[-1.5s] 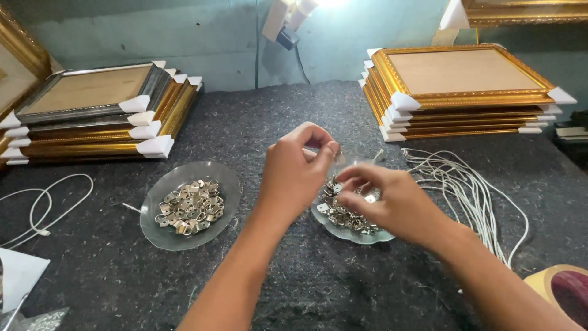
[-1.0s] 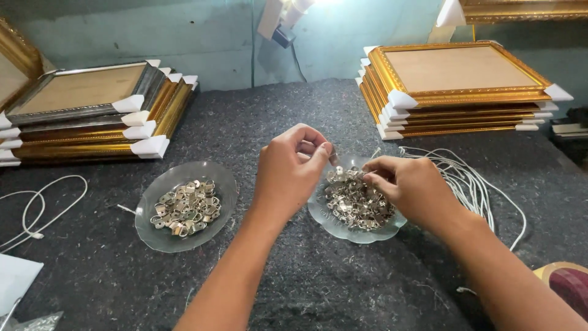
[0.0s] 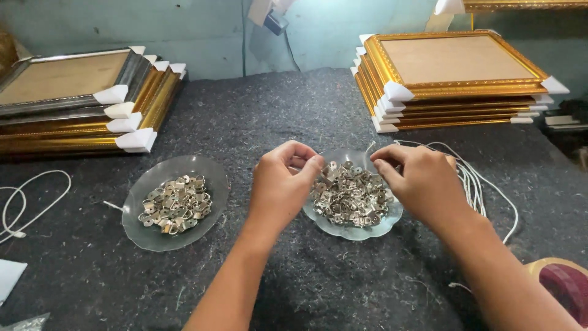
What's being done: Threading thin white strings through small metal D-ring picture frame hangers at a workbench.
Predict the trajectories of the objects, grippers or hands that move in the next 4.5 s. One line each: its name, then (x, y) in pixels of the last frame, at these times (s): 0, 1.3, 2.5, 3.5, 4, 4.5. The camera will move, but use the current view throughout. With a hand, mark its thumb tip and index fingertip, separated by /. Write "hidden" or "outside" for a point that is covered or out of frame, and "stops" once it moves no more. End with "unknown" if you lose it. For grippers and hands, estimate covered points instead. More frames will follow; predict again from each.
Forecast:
small metal D-ring hanger: (321, 159) (314, 158) (330, 146) (343, 143) (349, 147) (350, 139)
left hand: (317, 163)/(318, 163) (304, 156)/(306, 158) (322, 142)/(319, 146) (329, 140)/(333, 145) (337, 142)/(345, 147) (352, 145)/(347, 128)
right hand: (377, 164)/(372, 159) (366, 174)/(352, 184) (346, 177)/(349, 172) (356, 146)/(355, 138) (353, 158)/(353, 123) (353, 149)/(356, 135)

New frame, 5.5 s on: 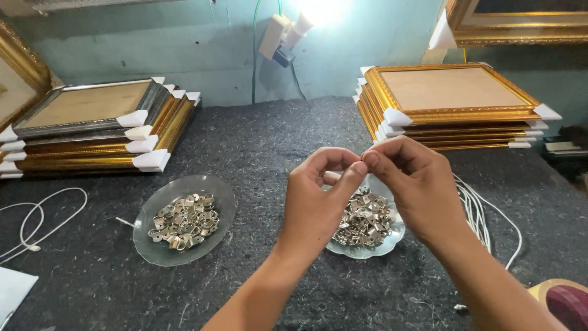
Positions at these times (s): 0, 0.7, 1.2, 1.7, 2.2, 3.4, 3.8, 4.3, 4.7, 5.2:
small metal D-ring hanger: (363, 160) (357, 157) (351, 164) (350, 163) (358, 156) (359, 159) (345, 158) (106, 145) hidden hidden
left hand: (362, 163)/(362, 167) (351, 161)/(358, 162) (345, 162)/(347, 168) (347, 164)/(348, 169) (357, 161)/(357, 163) (356, 163)/(355, 163) (340, 161)/(337, 161) (111, 153)/(107, 153) (100, 121)/(113, 142) (318, 175)/(306, 184)
right hand: (364, 156)/(367, 165) (365, 156)/(366, 158) (358, 168)/(361, 162) (358, 170)/(356, 163) (368, 155)/(359, 160) (366, 156)/(360, 154) (412, 126)/(389, 127) (412, 131)/(392, 128) (403, 137)/(394, 121) (384, 148)/(368, 150)

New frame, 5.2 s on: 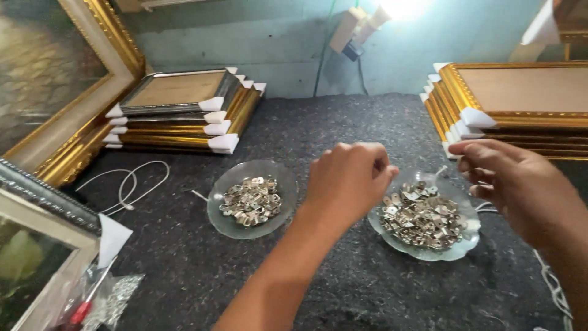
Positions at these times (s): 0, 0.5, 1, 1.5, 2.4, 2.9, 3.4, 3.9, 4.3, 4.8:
small metal D-ring hanger: hidden hidden hidden (456, 172) (432, 176) (433, 164) (423, 165) stops
left hand: (396, 170)/(381, 178) (398, 207)/(401, 200) (403, 213)/(407, 212) (404, 195)/(403, 194) (424, 172)/(393, 101) (423, 171)/(429, 161) (403, 170)/(413, 162) (408, 169)/(418, 160) (408, 163)/(417, 157) (411, 158)/(417, 154)
right hand: (470, 149)/(449, 150) (436, 214)/(431, 212) (432, 215)/(438, 215) (457, 177)/(465, 173) (431, 180)/(431, 174) (437, 170)/(434, 162) (442, 165)/(445, 148) (442, 166)/(437, 155) (442, 161)/(435, 154) (444, 167)/(443, 146)

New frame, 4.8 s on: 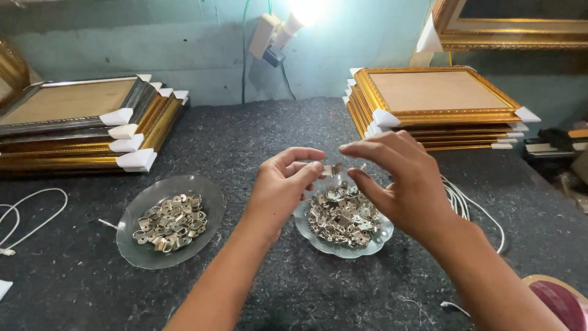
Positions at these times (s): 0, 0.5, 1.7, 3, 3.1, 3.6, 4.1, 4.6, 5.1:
small metal D-ring hanger: (333, 170) (337, 161) (337, 159) (337, 167) (335, 168) (341, 173) (340, 174) (345, 164) (348, 164)
left hand: (320, 165)/(326, 160) (337, 169)/(333, 158) (330, 161)/(331, 165) (329, 171)/(319, 185) (331, 170)/(322, 191) (334, 177)/(326, 196) (333, 178)/(329, 200) (336, 168)/(337, 181) (348, 168)/(346, 165)
right hand: (348, 172)/(343, 152) (341, 173)/(341, 167) (350, 158)/(338, 154) (343, 174)/(346, 170) (344, 175)/(342, 169) (345, 179)/(343, 183) (341, 177)/(338, 184) (353, 162)/(345, 169) (358, 158)/(345, 164)

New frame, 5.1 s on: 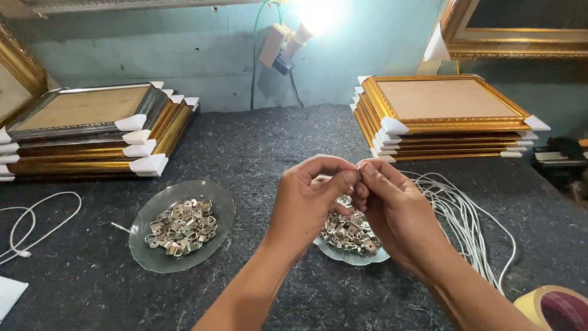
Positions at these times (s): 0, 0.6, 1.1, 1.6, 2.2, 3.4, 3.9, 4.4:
small metal D-ring hanger: (358, 170) (348, 172) (292, 168) hidden hidden hidden hidden hidden
left hand: (360, 175)/(357, 171) (342, 175)/(341, 170) (281, 171)/(281, 164) (113, 138)/(128, 156) (292, 165)/(291, 166) (329, 190)/(335, 180) stops
right hand: (369, 165)/(355, 171) (400, 159)/(376, 171) (402, 166)/(373, 180) (399, 165)/(372, 182) (372, 176)/(366, 176) (361, 213)/(353, 213) (355, 218)/(356, 215) (359, 201)/(357, 197)

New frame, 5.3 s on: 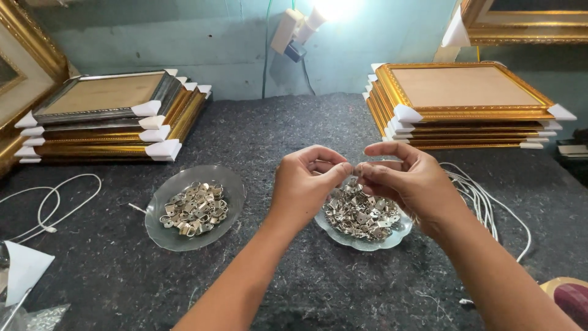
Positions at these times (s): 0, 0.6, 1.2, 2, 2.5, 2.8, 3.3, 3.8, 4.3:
small metal D-ring hanger: (356, 170) (356, 169) (365, 155) (369, 153) (368, 156) (370, 156) (363, 159) (364, 163) (353, 159)
left hand: (346, 168)/(347, 163) (348, 161)/(345, 157) (361, 161)/(353, 153) (363, 156)/(357, 151) (363, 156)/(362, 151) (365, 156)/(369, 150) (357, 160)/(361, 153) (355, 169)/(361, 164) (345, 161)/(343, 164)
right hand: (365, 171)/(368, 156) (357, 178)/(358, 160) (359, 175)/(368, 143) (376, 147)/(368, 160) (374, 148)/(361, 158) (378, 146)/(366, 155) (365, 167)/(369, 158) (370, 165)/(372, 166) (394, 150)/(393, 148)

